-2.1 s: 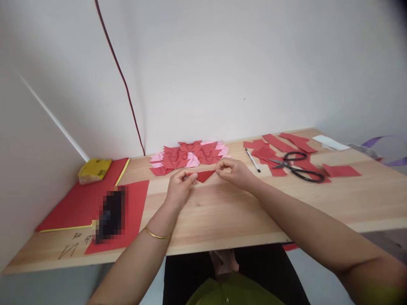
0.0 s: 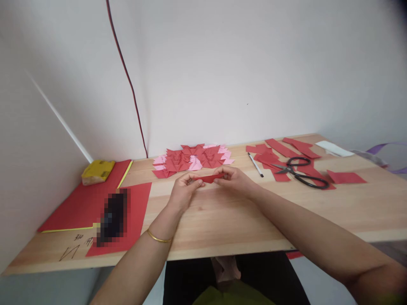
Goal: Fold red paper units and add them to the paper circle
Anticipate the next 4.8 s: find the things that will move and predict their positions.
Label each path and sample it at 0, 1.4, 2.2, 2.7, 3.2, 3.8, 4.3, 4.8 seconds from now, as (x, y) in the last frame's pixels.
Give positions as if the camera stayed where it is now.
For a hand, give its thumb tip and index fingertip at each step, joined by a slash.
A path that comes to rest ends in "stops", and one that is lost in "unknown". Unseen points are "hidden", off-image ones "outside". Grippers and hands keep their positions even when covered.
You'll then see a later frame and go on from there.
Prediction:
folded red paper triangle: (208, 179) (209, 187) (207, 181) (204, 183) (206, 184) stops
left hand: (203, 181)/(200, 178) (201, 187)/(201, 190) (201, 178)/(199, 181) (198, 176)/(196, 182) (200, 175)/(201, 185) (206, 182)/(206, 183) (203, 179)/(201, 182) (206, 181)/(207, 182)
right hand: (214, 181)/(215, 178) (213, 180)/(215, 183) (216, 175)/(216, 178) (213, 186)/(211, 183) (211, 183)/(215, 186) (210, 188)/(215, 191) (211, 184)/(213, 183) (212, 181)/(214, 182)

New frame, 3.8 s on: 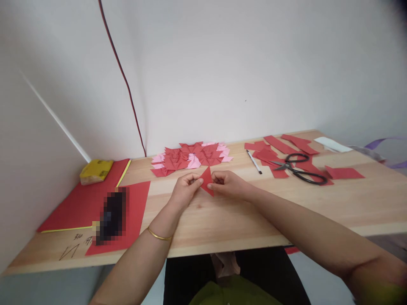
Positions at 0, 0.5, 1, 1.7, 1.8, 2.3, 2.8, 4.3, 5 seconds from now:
left hand: (204, 180)/(204, 181) (201, 177)/(199, 180) (204, 178)/(205, 180) (201, 178)/(200, 180) (202, 179)/(200, 179) (202, 179)/(204, 183) (198, 175)/(197, 182) (208, 181)/(205, 184) (195, 173)/(194, 177)
right hand: (208, 186)/(213, 188) (209, 181)/(211, 181) (210, 179)/(212, 180) (212, 173)/(214, 175) (212, 174)/(213, 176) (210, 179)/(210, 180) (209, 182)/(211, 185) (209, 185)/(216, 186) (211, 177)/(215, 178)

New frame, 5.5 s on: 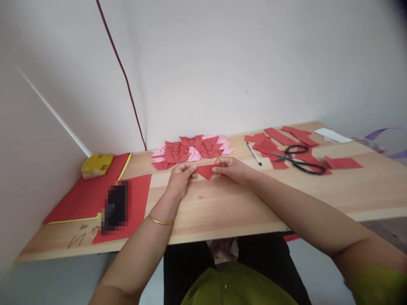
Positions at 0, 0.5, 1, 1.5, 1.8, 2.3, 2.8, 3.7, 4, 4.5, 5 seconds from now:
left hand: (197, 166)/(196, 168) (204, 172)/(200, 171) (208, 174)/(208, 173) (208, 174)/(207, 173) (207, 174)/(207, 170) (208, 174)/(207, 171) (203, 173)/(204, 167) (206, 172)/(202, 170) (196, 165)/(194, 167) (207, 175)/(208, 172) (202, 176)/(203, 174)
right hand: (212, 170)/(217, 170) (213, 169)/(218, 170) (209, 171)/(211, 170) (212, 166)/(215, 170) (213, 163)/(216, 168) (209, 173)/(211, 172) (220, 154)/(220, 155) (209, 173)/(204, 171) (209, 172)/(208, 172) (208, 173)/(209, 175) (223, 152)/(223, 152)

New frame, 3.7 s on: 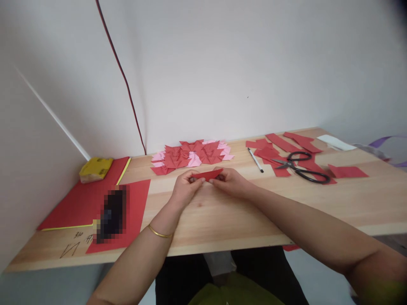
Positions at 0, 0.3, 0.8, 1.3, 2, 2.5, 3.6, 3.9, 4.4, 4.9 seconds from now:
folded red paper triangle: (208, 175) (209, 173) (206, 176) (202, 174) (213, 173) (214, 181) (204, 174) (202, 170) (207, 173) (207, 172)
left hand: (206, 179)/(203, 177) (197, 172)/(195, 174) (208, 182)/(209, 179) (203, 183)/(203, 181) (208, 181)/(206, 183) (208, 184)/(203, 188) (208, 182)/(208, 178) (207, 180)/(206, 179) (209, 179)/(206, 179) (195, 170)/(196, 174)
right hand: (210, 180)/(204, 178) (210, 179)/(209, 179) (209, 180)/(209, 182) (225, 159)/(224, 159) (209, 181)/(210, 182) (221, 161)/(220, 165) (211, 176)/(208, 176) (217, 168)/(217, 167) (209, 181)/(202, 180) (209, 179)/(201, 177)

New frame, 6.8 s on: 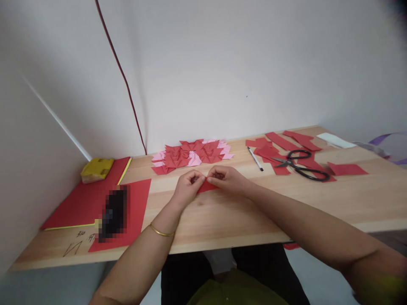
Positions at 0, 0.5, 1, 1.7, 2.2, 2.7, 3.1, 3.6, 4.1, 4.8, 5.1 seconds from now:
folded red paper triangle: (207, 186) (209, 187) (219, 171) (208, 185) (193, 173) (205, 173) (209, 182) (199, 174) (203, 175) (201, 169) (202, 170)
left hand: (206, 177)/(204, 181) (208, 182)/(206, 184) (198, 180)/(196, 182) (209, 179)/(208, 183) (188, 167)/(187, 169) (211, 183)/(210, 177) (208, 178)/(207, 180) (192, 170)/(190, 172) (192, 168)/(195, 173) (202, 173)/(201, 172) (199, 173)/(200, 169)
right hand: (209, 181)/(211, 182) (210, 180)/(211, 183) (220, 163)/(223, 167) (213, 181)/(213, 183) (222, 169)/(222, 169) (213, 171)/(214, 172) (210, 180)/(212, 183) (225, 169)/(225, 169) (210, 173)/(216, 175) (211, 171)/(211, 169) (213, 169)/(210, 167)

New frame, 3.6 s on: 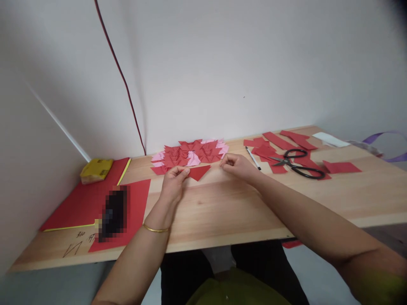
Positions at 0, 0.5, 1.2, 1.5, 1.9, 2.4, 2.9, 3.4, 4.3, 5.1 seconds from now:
folded red paper triangle: (198, 173) (202, 175) (200, 168) (202, 169) (206, 174) (206, 179) (208, 161) (196, 171) (197, 174) (197, 176)
left hand: (192, 169)/(190, 171) (192, 167)/(194, 172) (201, 172)/(200, 171) (199, 172)/(200, 169) (201, 173)/(201, 167) (203, 176)/(204, 176) (202, 176)/(202, 168) (195, 169)/(194, 168) (202, 174)/(204, 170) (203, 175)/(207, 174)
right hand: (224, 168)/(224, 169) (210, 172)/(215, 174) (210, 170)/(210, 168) (212, 169)/(209, 167) (210, 178)/(206, 161) (210, 176)/(211, 179) (210, 166)/(208, 170) (209, 178)/(209, 175) (205, 176)/(212, 178) (206, 174)/(212, 179)

